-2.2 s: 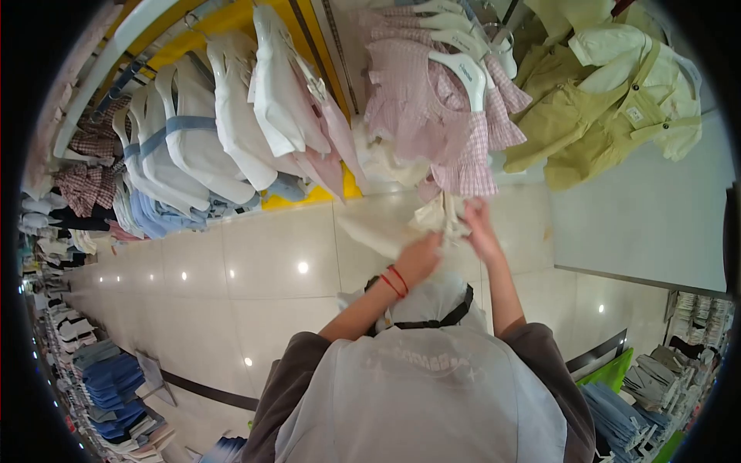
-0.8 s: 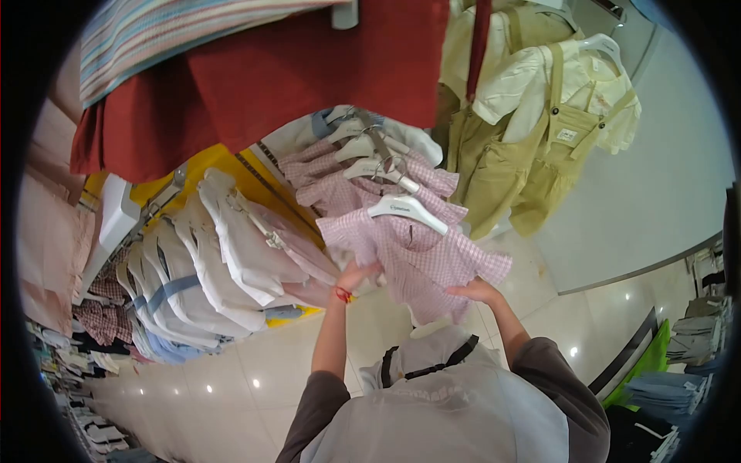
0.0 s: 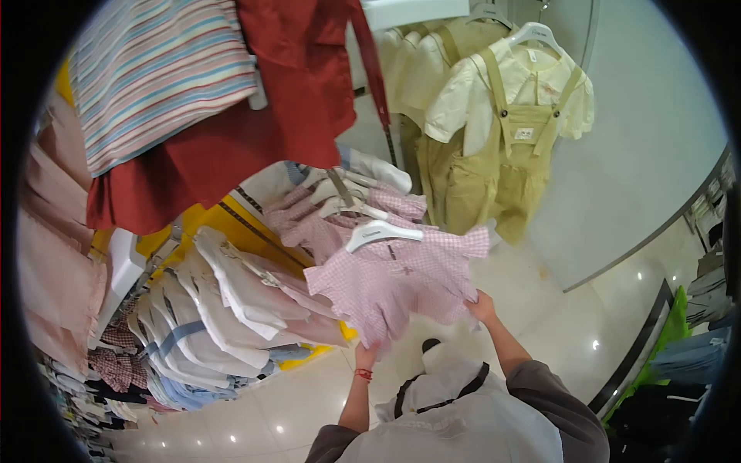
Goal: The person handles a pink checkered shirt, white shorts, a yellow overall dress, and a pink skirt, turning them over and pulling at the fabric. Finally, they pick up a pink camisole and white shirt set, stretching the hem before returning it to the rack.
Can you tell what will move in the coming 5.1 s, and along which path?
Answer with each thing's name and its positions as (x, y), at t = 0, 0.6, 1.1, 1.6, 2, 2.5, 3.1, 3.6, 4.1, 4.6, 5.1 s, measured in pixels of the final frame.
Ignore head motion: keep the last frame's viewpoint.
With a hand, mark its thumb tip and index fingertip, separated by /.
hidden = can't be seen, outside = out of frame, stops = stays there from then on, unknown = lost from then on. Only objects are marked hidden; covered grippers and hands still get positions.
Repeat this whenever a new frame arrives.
yellow overalls with cream blouse on hanger: (521, 133) (505, 139) (496, 144) (505, 159) (508, 157) (510, 142) (505, 146) (503, 141) (514, 141) (516, 147) (499, 150)
left hand: (378, 339)/(372, 333) (461, 311)/(457, 311) (490, 186)/(477, 183) (467, 217)/(462, 218) (454, 215)/(451, 216) (540, 205)/(524, 186) (541, 207)/(530, 189) (524, 201)/(517, 183) (518, 195)/(515, 177) (544, 204)/(549, 185) (550, 192)/(544, 173)
right hand: (464, 302)/(471, 293) (524, 229)/(524, 224) (540, 187)/(538, 177) (567, 191)/(568, 190) (571, 178)/(573, 179) (554, 212)/(554, 210) (554, 202)/(556, 199) (574, 210)/(575, 207) (600, 221)/(601, 216) (571, 198)/(568, 190) (561, 172)/(557, 172)

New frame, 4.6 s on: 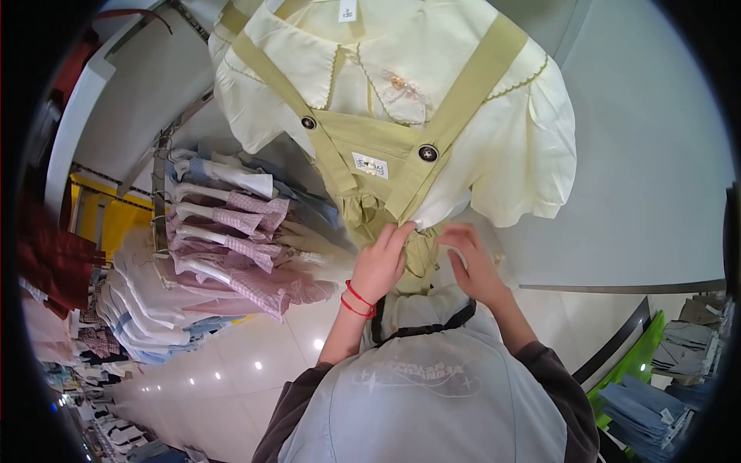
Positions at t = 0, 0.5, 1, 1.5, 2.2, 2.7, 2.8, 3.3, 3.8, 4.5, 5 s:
yellow overalls with cream blouse on hanger: (375, 157) (381, 146) (415, 133) (393, 130) (392, 135) (397, 122) (396, 120) (386, 137) (395, 139) (392, 153) (381, 161)
left hand: (400, 254)/(414, 227) (405, 243)/(398, 212) (370, 200)/(357, 178) (355, 228)/(345, 225) (335, 246)/(334, 248) (279, 246)/(285, 247) (274, 247)/(280, 249) (325, 218)/(295, 202) (325, 195)/(324, 190) (366, 236)/(341, 203) (326, 231)/(309, 220)
right hand: (449, 255)/(441, 246) (467, 195)/(459, 194) (484, 160)/(483, 158) (389, 234)/(382, 225) (346, 248)/(344, 241) (367, 202)/(365, 195) (368, 198)/(364, 190) (446, 164)/(458, 144) (459, 176)/(452, 165) (434, 235)/(421, 195) (454, 217)/(449, 210)

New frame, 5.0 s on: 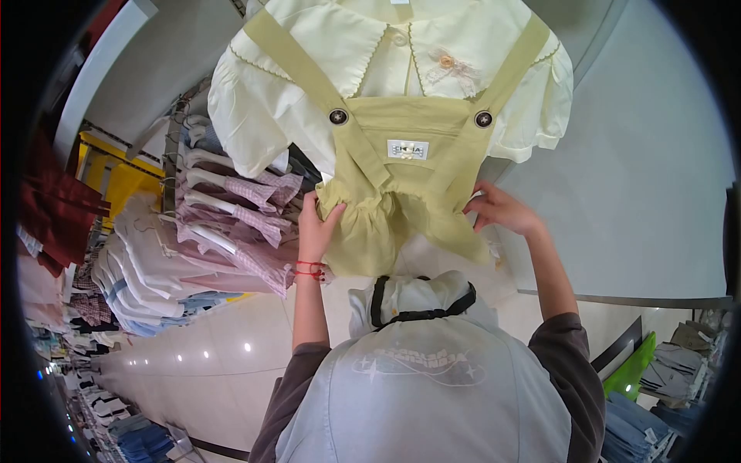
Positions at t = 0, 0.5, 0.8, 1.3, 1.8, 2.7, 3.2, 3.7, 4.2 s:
yellow overalls with cream blouse on hanger: (405, 144) (390, 142) (399, 140) (408, 128) (416, 137) (414, 98) (421, 109) (421, 110) (419, 91)
left hand: (343, 207)/(325, 195) (315, 200)/(307, 189) (323, 206)/(311, 185) (361, 224)/(349, 209) (328, 216)/(312, 203) (391, 118)/(361, 98) (379, 117)/(382, 116) (394, 153)/(382, 128) (377, 109)/(372, 111)
right hand: (472, 205)/(466, 199) (500, 182)/(498, 190) (506, 182)/(504, 187) (465, 194)/(468, 163) (492, 177)/(496, 166) (435, 122)/(447, 102) (456, 111)/(444, 104) (445, 146)/(427, 141) (456, 121)/(478, 79)

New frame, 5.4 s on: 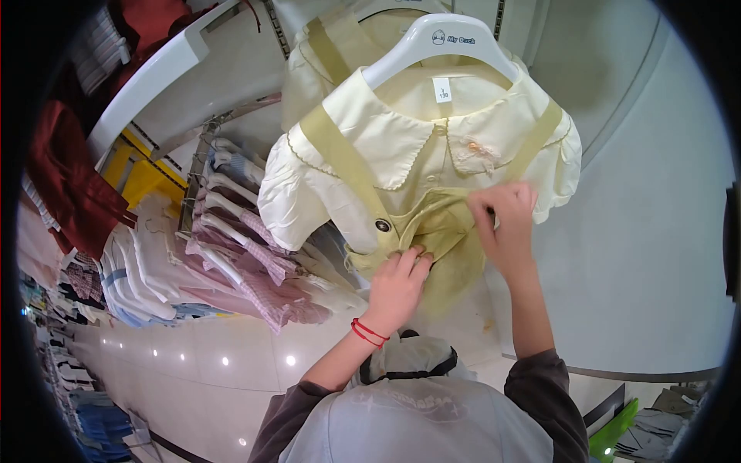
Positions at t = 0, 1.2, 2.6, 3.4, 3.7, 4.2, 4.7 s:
yellow overalls with cream blouse on hanger: (428, 206) (436, 176) (451, 190) (458, 200) (456, 204) (455, 211) (423, 187)
left hand: (420, 274)/(429, 254) (457, 139)/(435, 108) (468, 160)/(469, 163) (464, 168)/(464, 176) (462, 173)/(463, 178) (469, 186)/(462, 181) (310, 131)/(278, 110)
right hand: (475, 208)/(476, 204) (472, 129)/(480, 120) (491, 173)/(499, 160) (518, 179)/(532, 169) (518, 184)/(537, 180) (519, 189)/(544, 192) (444, 207)/(458, 183)

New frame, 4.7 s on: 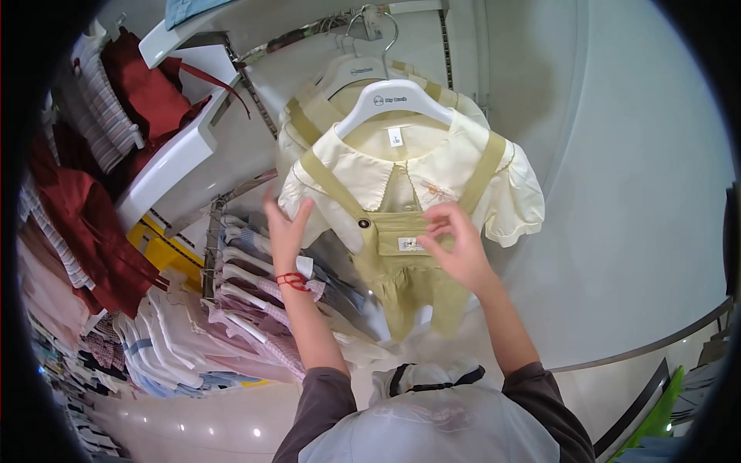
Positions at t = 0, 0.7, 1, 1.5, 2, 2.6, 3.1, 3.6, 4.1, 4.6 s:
yellow overalls with cream blouse on hanger: (408, 229) (389, 225) (422, 215) (402, 213) (408, 205) (404, 265) (358, 188) (379, 196) (396, 213) (402, 217)
left hand: (307, 200)/(277, 186) (342, 269)/(337, 244) (456, 329)/(466, 318) (441, 320)/(447, 309) (380, 318)/(371, 273) (336, 256)/(326, 242) (277, 148)/(266, 142) (314, 152)/(302, 146) (354, 253)/(352, 241) (336, 254)/(334, 253)
right hand: (422, 240)/(429, 218) (403, 243)/(413, 208) (395, 313)/(434, 213) (377, 78)/(394, 78) (475, 10)/(469, 43) (449, 134)/(390, 163) (432, 103)/(437, 92) (443, 123)/(449, 114) (454, 231)/(450, 213) (475, 236)/(472, 241)

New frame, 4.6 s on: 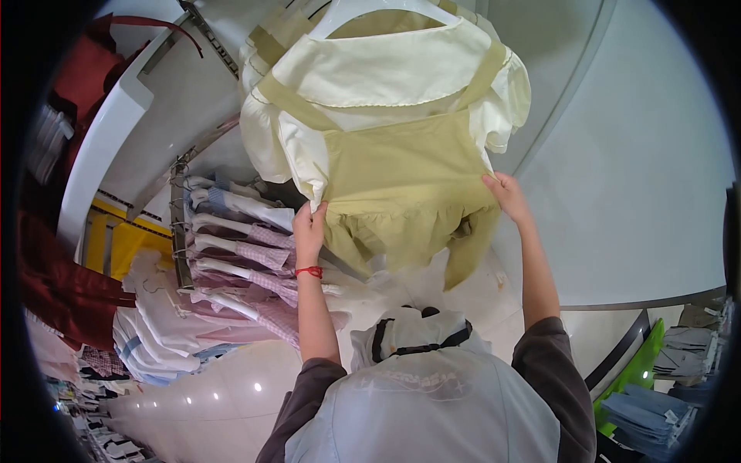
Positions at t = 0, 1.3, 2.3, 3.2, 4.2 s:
yellow overalls with cream blouse on hanger: (399, 156) (407, 176) (394, 171) (391, 168) (385, 175)
left hand: (324, 204)/(321, 203) (319, 248)/(314, 249) (395, 304)/(390, 300) (425, 308)/(420, 301) (406, 298)/(409, 298)
right hand: (484, 177)/(480, 183) (525, 212)/(526, 216) (407, 281)/(407, 281) (411, 290)/(415, 278) (404, 294)/(413, 294)

